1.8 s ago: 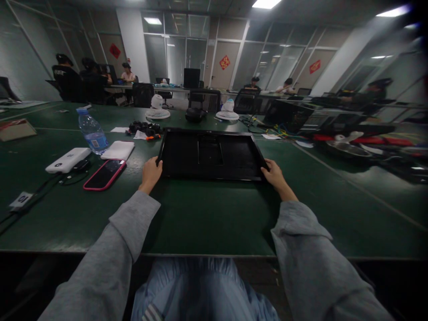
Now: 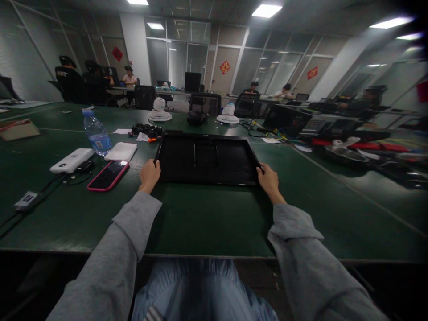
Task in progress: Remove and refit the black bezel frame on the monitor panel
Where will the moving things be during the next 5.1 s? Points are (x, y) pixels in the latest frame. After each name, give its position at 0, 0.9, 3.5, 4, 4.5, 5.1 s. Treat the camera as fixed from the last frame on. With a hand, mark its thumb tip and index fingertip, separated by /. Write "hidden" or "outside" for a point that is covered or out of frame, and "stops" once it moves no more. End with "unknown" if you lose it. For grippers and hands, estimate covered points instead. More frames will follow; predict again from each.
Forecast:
black rectangular bezel frame: (207, 158) (207, 158) hidden (308, 136) (234, 135) (209, 158)
black monitor back panel: (207, 160) (207, 159) (317, 167) stops
left hand: (157, 161)/(156, 163) (158, 160)/(154, 158) (155, 160)/(154, 156) (155, 160)/(154, 156) (158, 157)/(151, 151) (159, 161)/(161, 161)

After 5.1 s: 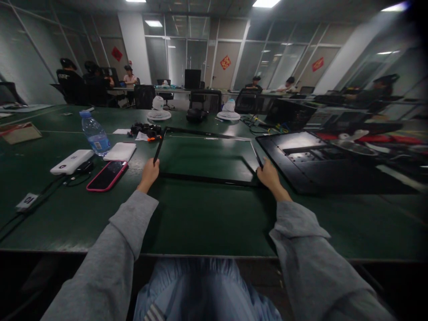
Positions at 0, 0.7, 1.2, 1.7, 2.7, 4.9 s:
black rectangular bezel frame: (209, 156) (206, 158) (207, 161) (207, 161) (213, 160) (206, 104)
left hand: (158, 160)/(160, 160) (156, 162)/(155, 163) (158, 166)/(157, 163) (159, 165)/(157, 161) (174, 167)/(174, 163) (168, 152)/(164, 155)

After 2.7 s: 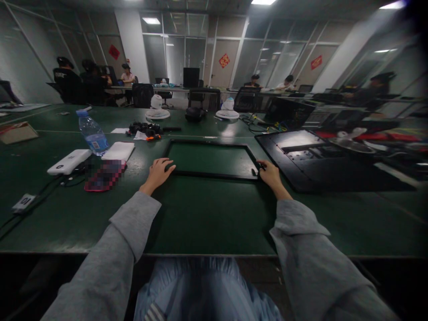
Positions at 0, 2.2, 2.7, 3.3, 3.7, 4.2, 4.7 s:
black rectangular bezel frame: (212, 159) (206, 102) (218, 122) (215, 148) (213, 153) stops
black monitor back panel: (319, 161) hidden (210, 158) stops
left hand: (173, 166)/(173, 162) (167, 152)/(163, 154) (173, 156)/(169, 155) (180, 168)/(177, 165) (180, 174)/(177, 171) (176, 168)/(175, 167) (161, 163)/(160, 157)

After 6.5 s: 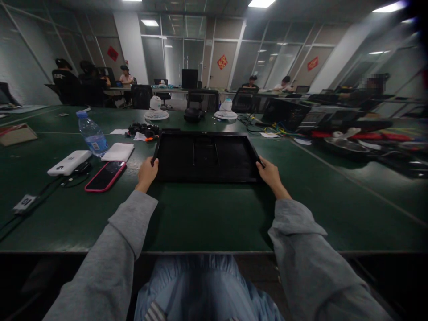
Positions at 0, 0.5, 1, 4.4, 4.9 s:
black rectangular bezel frame: (205, 156) (205, 156) (205, 156) hidden (243, 128)
black monitor back panel: (205, 157) (205, 158) (307, 158) stops
left hand: (156, 160)/(154, 158) (156, 161)/(154, 159) (166, 158)/(156, 146) (148, 159)/(148, 157) (149, 153)/(146, 149)

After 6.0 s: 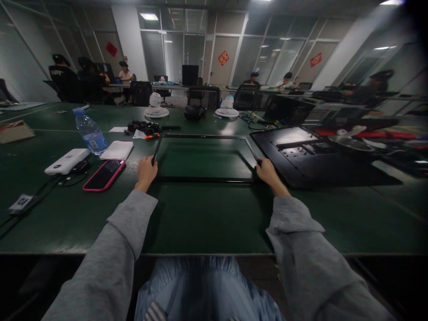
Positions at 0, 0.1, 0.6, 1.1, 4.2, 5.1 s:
black rectangular bezel frame: (206, 157) (205, 159) (205, 161) (205, 162) (218, 142) (212, 150)
left hand: (156, 162)/(156, 157) (156, 163)/(156, 159) (157, 164)/(157, 161) (158, 163)/(157, 159) (175, 164)/(170, 161) (177, 172)/(171, 168)
right hand: (257, 165)/(256, 158) (256, 167)/(256, 162) (256, 168)/(256, 164) (257, 167)/(253, 161) (271, 154)/(268, 151) (264, 164)/(266, 153)

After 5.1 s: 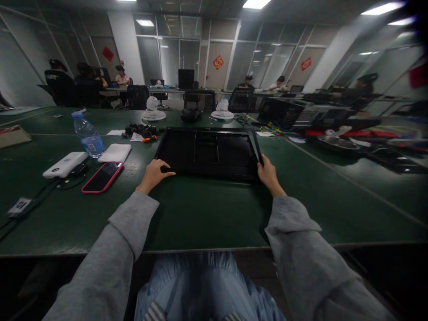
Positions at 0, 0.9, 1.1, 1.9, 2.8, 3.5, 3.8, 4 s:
left hand: (174, 173)/(169, 169) (159, 162)/(156, 156) (153, 160)/(151, 160) stops

